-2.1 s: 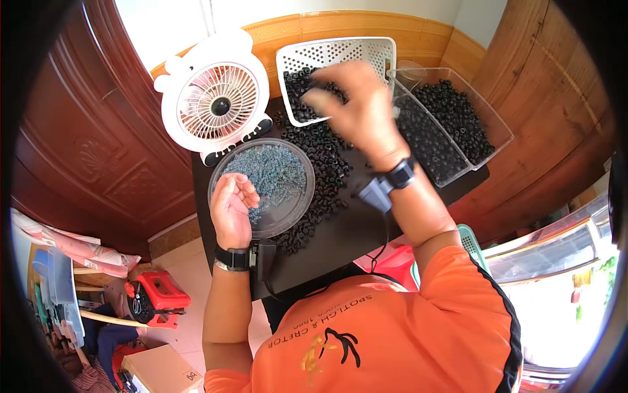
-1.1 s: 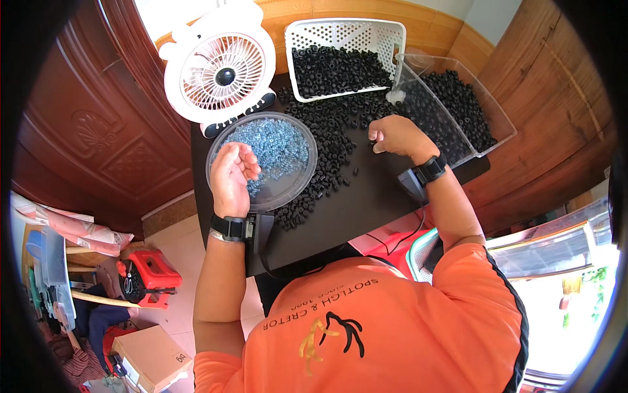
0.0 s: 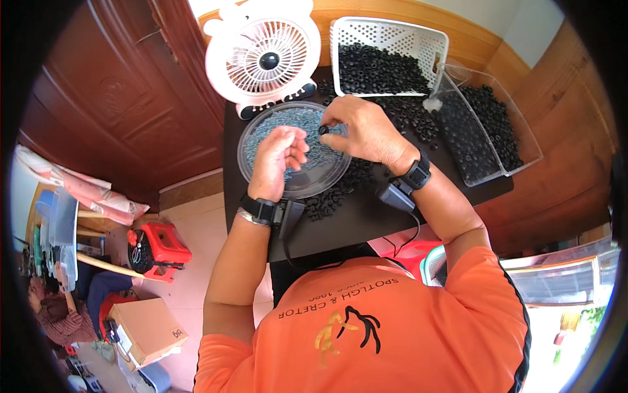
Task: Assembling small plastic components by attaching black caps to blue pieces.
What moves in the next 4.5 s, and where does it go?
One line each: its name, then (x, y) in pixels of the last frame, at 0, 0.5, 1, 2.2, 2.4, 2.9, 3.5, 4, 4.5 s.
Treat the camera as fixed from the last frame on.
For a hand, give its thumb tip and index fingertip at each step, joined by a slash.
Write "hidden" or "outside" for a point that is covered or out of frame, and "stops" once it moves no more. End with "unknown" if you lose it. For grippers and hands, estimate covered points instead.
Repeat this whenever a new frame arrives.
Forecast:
black domed plastic cap: (323, 130) (288, 130) (283, 129) (262, 131) (263, 132) (260, 135) (261, 136) (263, 136) (267, 139)
left hand: (289, 133)/(302, 137) (280, 130)/(290, 131) (275, 129)/(286, 128) (256, 129)/(265, 132) (259, 132)/(267, 133) (256, 134)/(263, 135) (256, 135)/(263, 137) (257, 135)/(264, 139) (261, 137)/(268, 140)
right hand: (331, 137)/(333, 124) (292, 140)/(289, 127) (288, 136)/(287, 122) (311, 159)/(313, 152) (311, 160)/(313, 153) (298, 168)/(295, 158) (298, 165)/(294, 163) (301, 167)/(295, 164) (302, 153)/(295, 149)

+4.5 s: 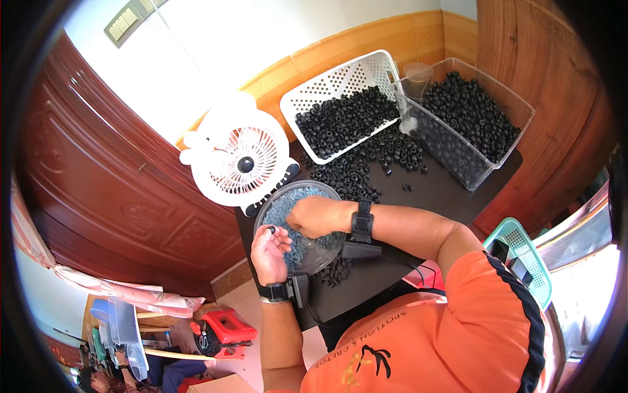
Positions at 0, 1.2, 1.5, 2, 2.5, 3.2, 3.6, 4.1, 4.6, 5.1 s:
black domed plastic cap: (272, 230) (277, 227) (276, 228) (274, 229) (286, 225) (281, 224) (283, 226) (294, 227) stops
left hand: (267, 230)/(274, 230) (274, 229)/(279, 228) (273, 230)/(279, 229) (272, 230)/(278, 228) (282, 226)/(290, 222) (276, 226)/(286, 223) (276, 229)/(288, 226) (292, 230)/(297, 226) stops
right hand: (307, 229)/(301, 227) (312, 234)/(311, 229) (310, 231)/(308, 227) (316, 238)/(310, 235) (287, 208)/(281, 205) (284, 214)/(282, 211) (286, 207)/(283, 206) (276, 211)/(304, 226) (281, 216)/(296, 228) (281, 211)/(300, 220)

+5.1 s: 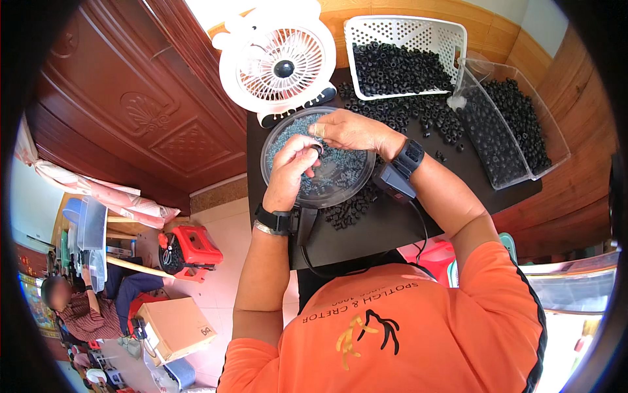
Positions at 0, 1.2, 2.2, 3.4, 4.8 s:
black domed plastic cap: (318, 149) (295, 136) (296, 140) (307, 146) (301, 140)
left hand: (313, 150)/(320, 149) (289, 137)/(300, 136) (287, 142)/(299, 141) (302, 144)/(312, 145) (295, 142)/(307, 137)
right hand: (309, 128)/(325, 146) (310, 137)/(309, 134) (312, 138)/(314, 142) (315, 137)/(315, 135) (310, 126)/(310, 137)

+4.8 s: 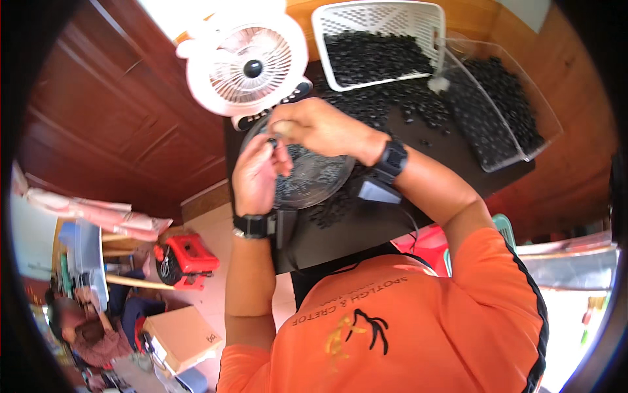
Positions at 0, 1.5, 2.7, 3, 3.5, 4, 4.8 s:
black domed plastic cap: (272, 142) (272, 217) (332, 219) (332, 221) (331, 219) (334, 221) (339, 218)
black plastic ring: hidden hidden (332, 200) (335, 203) (335, 216) (337, 220) (334, 209)
left hand: (266, 145)/(278, 138) (264, 221)/(278, 216) (323, 222)/(335, 218) (322, 224)/(337, 219) (328, 223)/(333, 218) (335, 225)/(337, 221) (327, 218)/(340, 215)
right hand: (277, 127)/(279, 138) (422, 139)/(424, 131) (339, 199)/(324, 191) (341, 198)/(329, 194) (336, 208)/(329, 207) (341, 217)/(333, 215) (338, 230)/(337, 207)

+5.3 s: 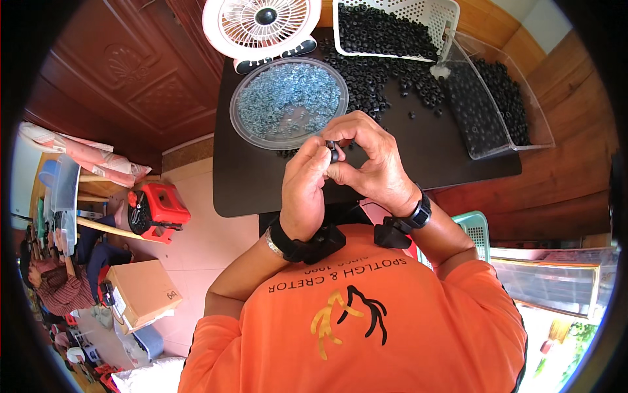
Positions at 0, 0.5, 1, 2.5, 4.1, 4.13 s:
black domed plastic cap: (334, 155) (337, 159) (327, 167) (332, 177) hidden hidden
black plastic ring: (331, 146) (336, 155) (323, 158) (344, 180) hidden hidden
left hand: (320, 148)/(338, 155) (326, 150)/(343, 161) (311, 159)/(330, 162) (325, 172)/(334, 186) (322, 181)/(334, 180) (323, 181)/(334, 181)
right hand: (326, 167)/(332, 140) (334, 167)/(337, 148) (322, 174)/(328, 153) (336, 183)/(350, 169) (411, 87)/(407, 86) (410, 88)/(405, 87)

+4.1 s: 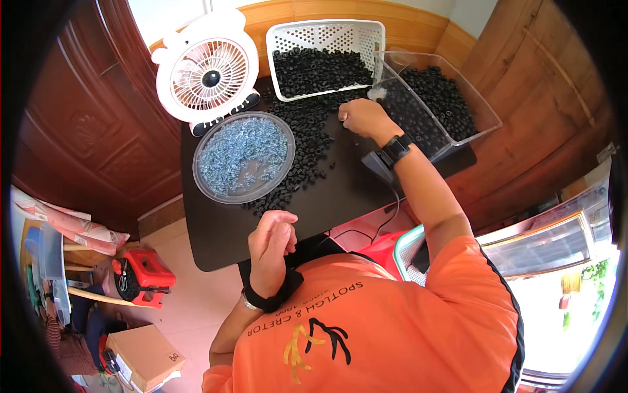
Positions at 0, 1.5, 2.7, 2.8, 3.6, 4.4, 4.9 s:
black domed plastic cap: hidden hidden (230, 144) (229, 143) (223, 140) (235, 142) (248, 143)
black plastic ring: hidden hidden hidden hidden hidden (276, 114) (258, 144)
left hand: (282, 223)/(293, 220) (230, 142)/(246, 142) (224, 143)/(231, 150) (224, 143)/(231, 150) (217, 138)/(224, 146) (229, 143)/(235, 147) (243, 143)/(252, 149)
right hand: (350, 117)/(346, 118) (244, 145)/(247, 139) (309, 118)/(307, 115) (307, 119)/(305, 116) (307, 111)/(306, 109) (277, 124)/(278, 111) (260, 155)/(259, 139)

